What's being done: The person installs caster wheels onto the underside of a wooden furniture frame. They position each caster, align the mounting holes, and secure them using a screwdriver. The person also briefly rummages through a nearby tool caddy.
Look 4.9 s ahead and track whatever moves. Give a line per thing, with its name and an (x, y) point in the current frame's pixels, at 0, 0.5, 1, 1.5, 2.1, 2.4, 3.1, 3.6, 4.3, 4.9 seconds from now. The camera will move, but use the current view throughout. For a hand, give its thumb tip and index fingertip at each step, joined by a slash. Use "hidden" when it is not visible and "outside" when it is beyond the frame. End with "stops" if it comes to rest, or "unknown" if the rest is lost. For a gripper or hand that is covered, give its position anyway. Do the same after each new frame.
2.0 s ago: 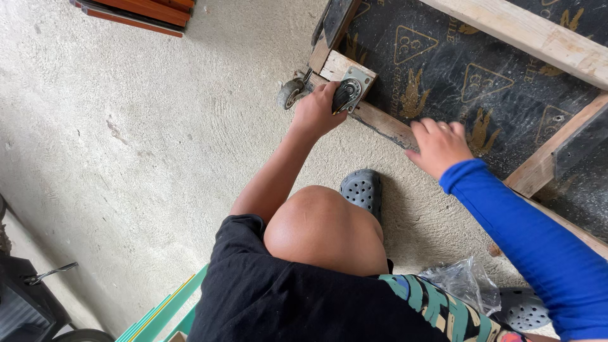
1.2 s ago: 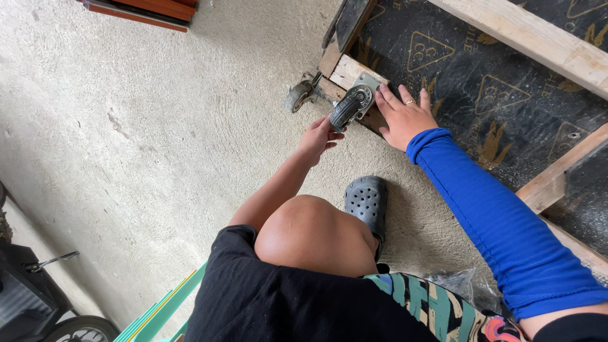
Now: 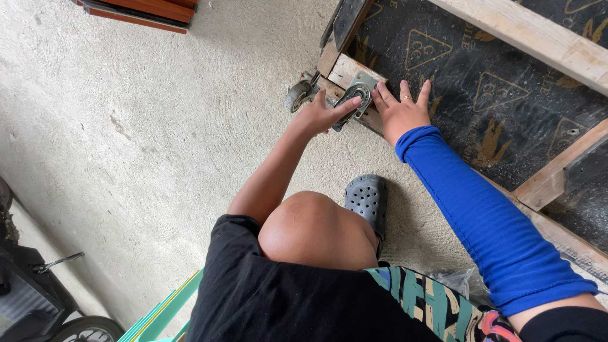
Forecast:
swivel caster with yellow hub and brake: (354, 99) (353, 99) (351, 98) (352, 99) (352, 90) (434, 83) (452, 116) (460, 127) (448, 139) (452, 138)
left hand: (360, 103)/(321, 92) (356, 102)/(331, 122) (352, 104)/(330, 124) (353, 102)/(332, 122) (343, 77)/(331, 93) (413, 84)/(410, 92) (448, 159)/(436, 106) (451, 170)/(437, 111) (440, 184)/(442, 141) (438, 184)/(444, 137)
right hand: (391, 111)/(374, 89) (388, 109)/(373, 89) (386, 107)/(372, 89) (384, 106)/(373, 88) (384, 136)/(411, 87) (414, 133)/(452, 108) (455, 154)/(486, 136) (453, 174)/(530, 100) (467, 201)/(494, 134) (499, 156)/(506, 121)

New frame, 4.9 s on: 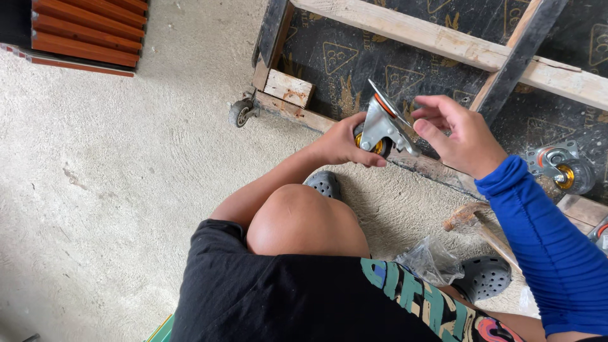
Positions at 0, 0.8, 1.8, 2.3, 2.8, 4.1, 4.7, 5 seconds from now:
swivel caster with yellow hub and brake: (383, 123) (379, 119) (286, 98) (291, 104) (290, 110) (301, 112) stops
left hand: (380, 164)/(379, 126) (369, 136)/(362, 127) (292, 119)/(265, 90) (292, 119)/(279, 103) (289, 126)/(275, 106) (298, 109)/(289, 99) (298, 110)/(291, 101) (303, 114)/(293, 100)
right hand: (417, 125)/(418, 99) (407, 123)/(396, 112) (400, 136)/(396, 135) (394, 148)/(397, 146) stops

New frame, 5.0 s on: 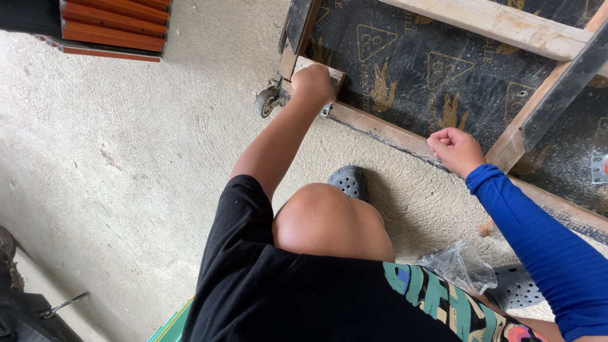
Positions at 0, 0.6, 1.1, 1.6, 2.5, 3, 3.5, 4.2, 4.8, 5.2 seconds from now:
swivel caster with yellow hub and brake: (329, 103) (327, 101) (316, 97) (319, 99) (335, 102) (337, 103) (337, 104) (335, 102) (314, 98) (314, 98)
left hand: (330, 100)/(320, 84) (331, 99)/(318, 83) (329, 118)/(297, 83) (333, 119)/(305, 96) (324, 108)/(328, 113) (335, 106)/(337, 121) (337, 104)/(336, 122) (334, 101)/(334, 120) (288, 51)/(280, 42) (420, 179)/(423, 162)
right hand: (430, 140)/(431, 141) (429, 139)/(432, 140) (430, 135)/(433, 136) (431, 135)/(435, 136) (368, 114)/(366, 84) (371, 114)/(364, 79) (375, 116)/(368, 80) (373, 119)/(368, 76) (590, 164)/outside outside

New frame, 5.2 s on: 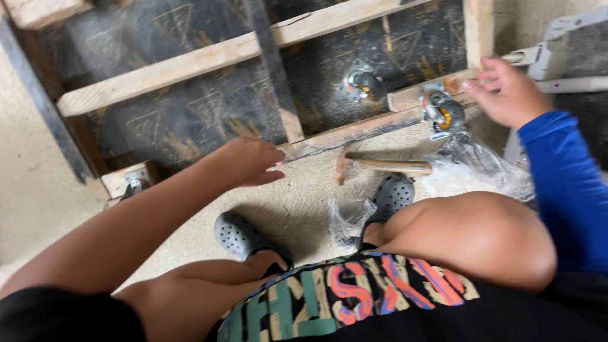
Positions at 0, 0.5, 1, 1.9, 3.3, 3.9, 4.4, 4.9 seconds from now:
swivel caster with yellow hub: (363, 84) (363, 84) (363, 84) (361, 83) (247, 85) (250, 82) stops
left hand: (282, 177)/(276, 163) (331, 155)/(319, 137) (322, 159)/(311, 141) (280, 152)/(269, 133) (228, 91)/(215, 64) (207, 73)/(245, 77) (234, 89)/(233, 86) (247, 99)/(231, 83)
right hand: (463, 91)/(482, 60) (406, 142)/(434, 108) (409, 135)/(424, 119) (365, 107)/(370, 76) (268, 62)/(262, 68) (267, 66)/(260, 63) (265, 59)/(256, 58) (263, 63)/(250, 57)

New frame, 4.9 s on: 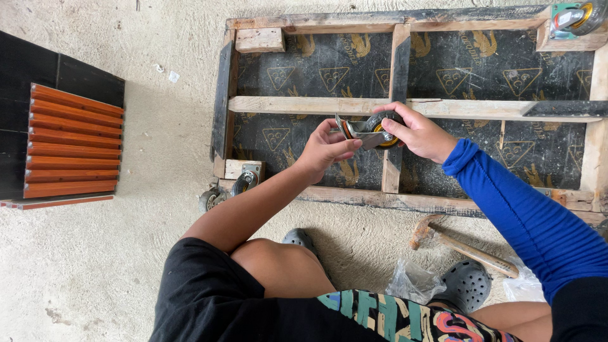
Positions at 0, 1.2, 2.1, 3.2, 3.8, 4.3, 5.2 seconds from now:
swivel caster with yellow hub: (371, 132) (371, 129) (375, 126) (376, 123) (350, 131) (314, 131) (255, 57)
left hand: (357, 143)/(345, 127) (361, 153)/(348, 119) (355, 148)/(359, 130) (354, 146)/(357, 126) (371, 162)/(331, 114) (330, 142)/(321, 131) (266, 41)/(253, 50)
right hand: (383, 122)/(373, 114) (392, 106)/(370, 126) (372, 135)/(373, 100) (373, 129)/(376, 99) (344, 125)/(359, 106) (336, 125)/(351, 106) (382, 134)/(399, 107)

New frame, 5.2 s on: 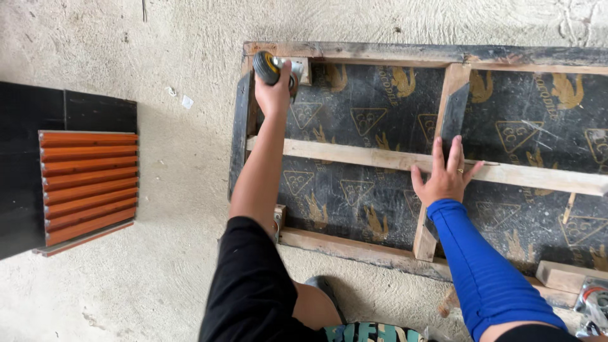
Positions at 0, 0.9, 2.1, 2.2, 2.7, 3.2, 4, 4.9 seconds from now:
swivel caster with yellow hub: (276, 72) (290, 59) (292, 54) (293, 54) (293, 54) (290, 55) (295, 64) (293, 63)
left hand: (289, 60)/(274, 65) (314, 74)/(271, 54) (308, 79)/(281, 55) (308, 79)/(280, 55) (267, 51)/(277, 1) (278, 55)/(271, 34) (308, 77)/(280, 69) (309, 75)/(286, 76)

